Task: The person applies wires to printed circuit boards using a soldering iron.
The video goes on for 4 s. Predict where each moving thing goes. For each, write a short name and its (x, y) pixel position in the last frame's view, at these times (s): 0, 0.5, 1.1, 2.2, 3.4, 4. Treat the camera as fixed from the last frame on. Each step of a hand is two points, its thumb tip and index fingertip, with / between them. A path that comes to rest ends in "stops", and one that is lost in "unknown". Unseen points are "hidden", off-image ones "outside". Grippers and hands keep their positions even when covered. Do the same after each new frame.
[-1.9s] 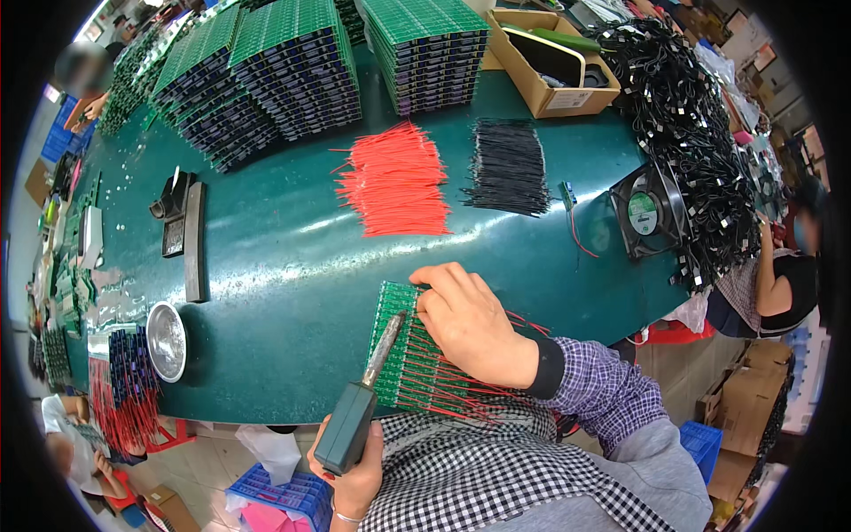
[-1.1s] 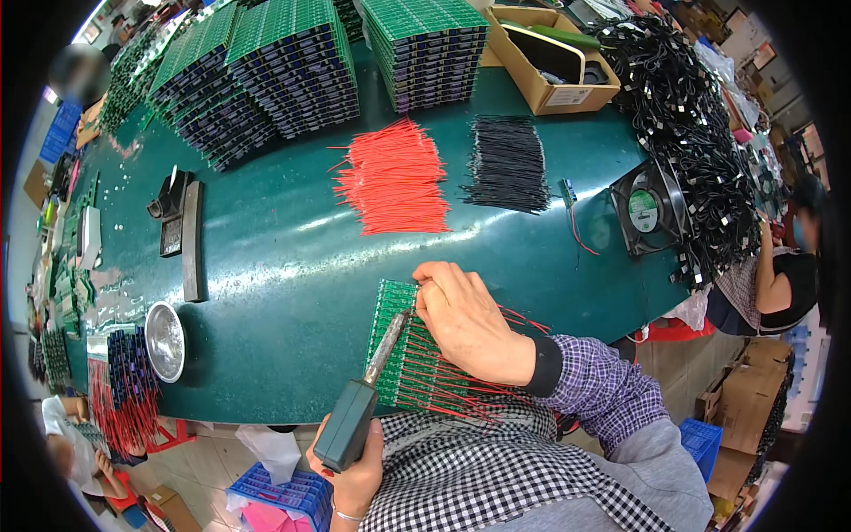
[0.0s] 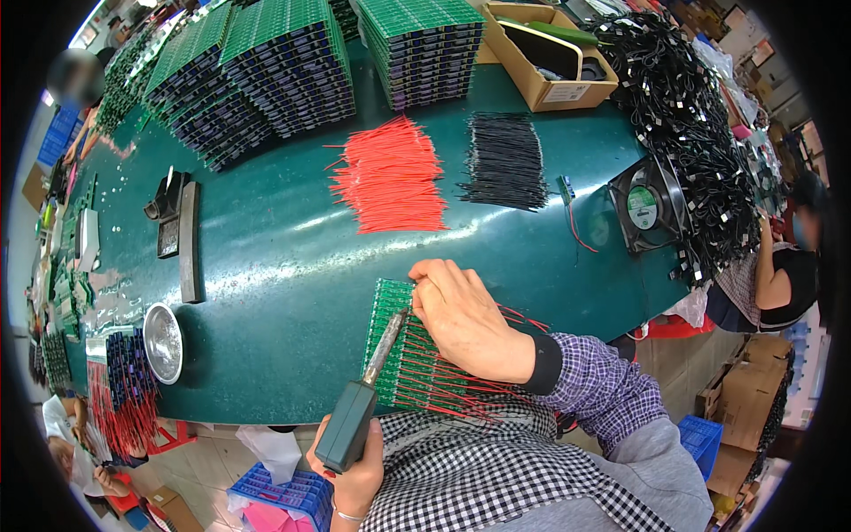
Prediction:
gun-style soldering iron: (354, 407) (346, 417) (339, 417) (301, 402) (293, 515) (243, 415)
green circuit board panel with red and black wires: (407, 346) (406, 345) (405, 346) (418, 351) (107, 361) (94, 365)
left hand: (372, 424)/(360, 420) (369, 430)/(355, 426) (366, 431)/(345, 422) (330, 419)/(319, 414) (295, 499)/(296, 500) (276, 407)/(271, 403)
right hand: (430, 309)/(426, 302) (430, 310)/(426, 302) (429, 310)/(426, 302) (412, 285)/(424, 272) (109, 331)/(108, 329) (222, 119)/(202, 96)

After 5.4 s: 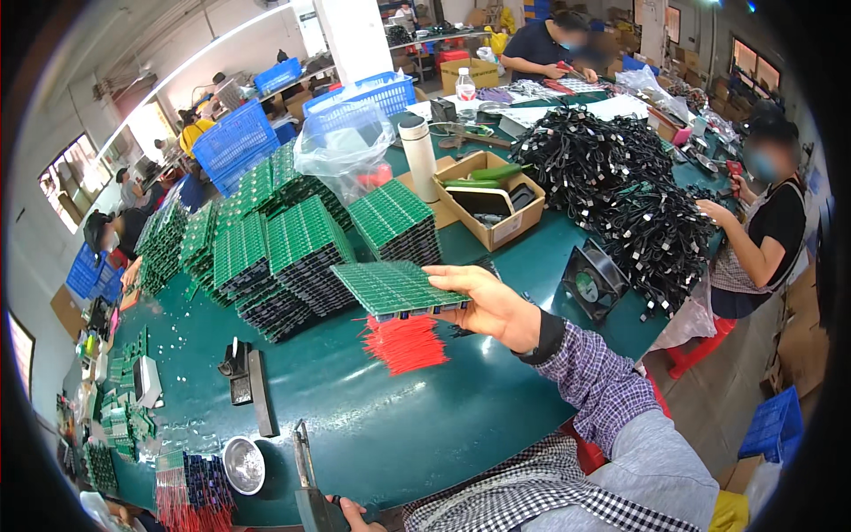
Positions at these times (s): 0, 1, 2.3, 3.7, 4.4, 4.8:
gun-style soldering iron: (312, 500) (330, 504) (347, 499) (344, 503) (351, 483) (386, 495)
green circuit board panel: (396, 286) (399, 446) stops
small bunch of red wires: hidden hidden (409, 361) (411, 364) (425, 394) (431, 405)
left hand: (343, 500)/(331, 497) (355, 503)/(338, 500) (370, 497)/(354, 495) (370, 500)/(355, 495) (376, 497)/(351, 483) (405, 504)/(385, 496)
right hand: (432, 279)/(416, 276) (449, 427)/(441, 421) (422, 369)/(412, 363) (431, 370)/(423, 365) (444, 393)/(432, 390) (447, 406)/(434, 400)

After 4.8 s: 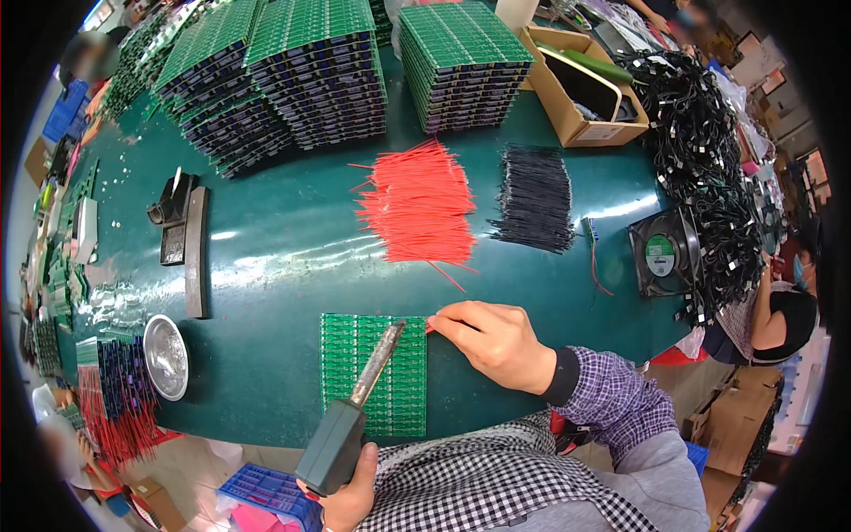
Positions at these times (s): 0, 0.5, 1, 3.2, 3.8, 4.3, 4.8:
gun-style soldering iron: (339, 428) (355, 426) (360, 421) (357, 430) (349, 439) (349, 442) (356, 439)
small bunch of red wires: (431, 326) (429, 331) (429, 331) (429, 336) (429, 336) (429, 345) (429, 346)
left hand: (361, 447)/(337, 429) (375, 444)/(352, 432) (376, 440)/(356, 431) (373, 448)/(352, 437) (365, 454)/(338, 437) (365, 457)/(340, 442) (370, 455)/(349, 444)
right hand: (450, 333)/(438, 322) (448, 338)/(437, 326) (449, 341)/(437, 326) (447, 348)/(440, 334) (447, 347)/(439, 333) (447, 357)/(440, 341) (447, 356)/(440, 345)

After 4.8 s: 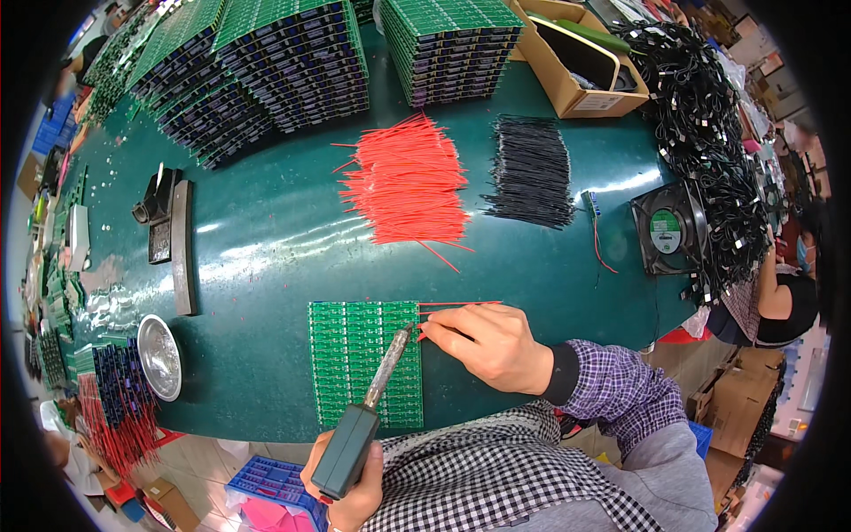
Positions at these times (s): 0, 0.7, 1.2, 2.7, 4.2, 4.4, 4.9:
gun-style soldering iron: (354, 431) (347, 436) (347, 438) (345, 445) (355, 440) (348, 448) (344, 448)
small bunch of red wires: (424, 331) (422, 332) (424, 336) (422, 341) (425, 348) (425, 350) (426, 356)

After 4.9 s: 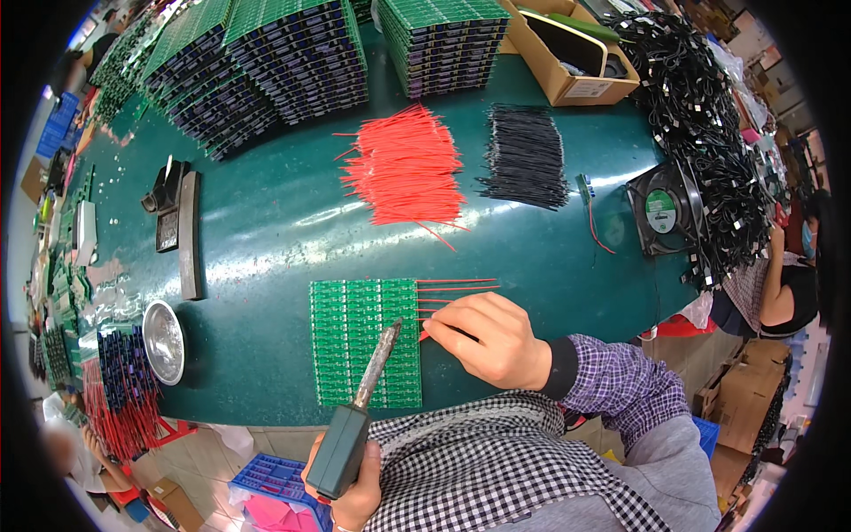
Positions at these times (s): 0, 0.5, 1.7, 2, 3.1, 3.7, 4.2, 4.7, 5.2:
left hand: (365, 445)/(339, 433) (374, 447)/(348, 431) (380, 446)/(365, 435) (370, 450)/(347, 438) (371, 455)/(348, 441) (375, 454)/(352, 441) (381, 453)/(359, 438) (373, 457)/(351, 443) (368, 460)/(343, 450)
right hand: (446, 337)/(436, 325) (441, 346)/(435, 334) (446, 344)/(435, 331) (445, 344)/(434, 331) (447, 355)/(434, 340) (445, 355)/(433, 342) (443, 354)/(431, 340) (443, 354)/(431, 340) (451, 362)/(436, 349)

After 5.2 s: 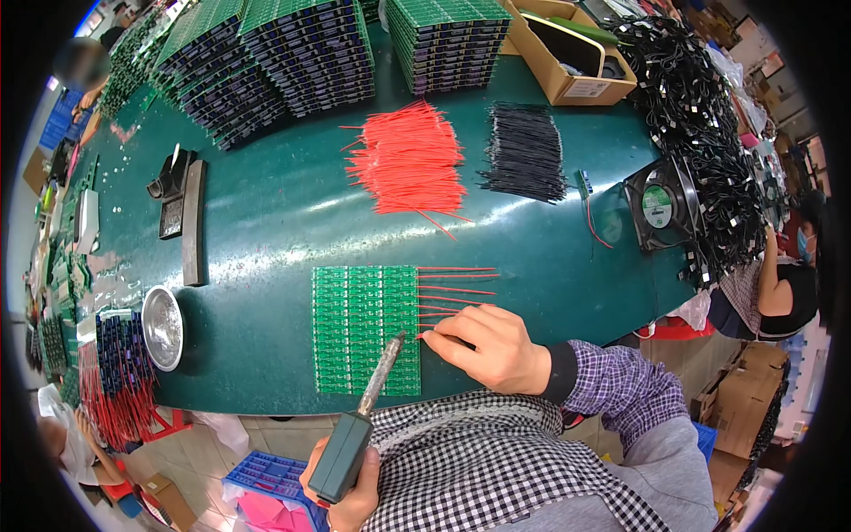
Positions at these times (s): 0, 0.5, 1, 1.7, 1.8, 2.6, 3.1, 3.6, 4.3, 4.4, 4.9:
left hand: (365, 452)/(340, 441) (371, 450)/(350, 442) (374, 453)/(352, 441) (367, 454)/(344, 443) (365, 455)/(343, 445) (372, 456)/(351, 448) (367, 460)/(347, 453) (363, 462)/(335, 451) (367, 464)/(342, 454) (367, 463)/(343, 455) (372, 462)/(351, 456)

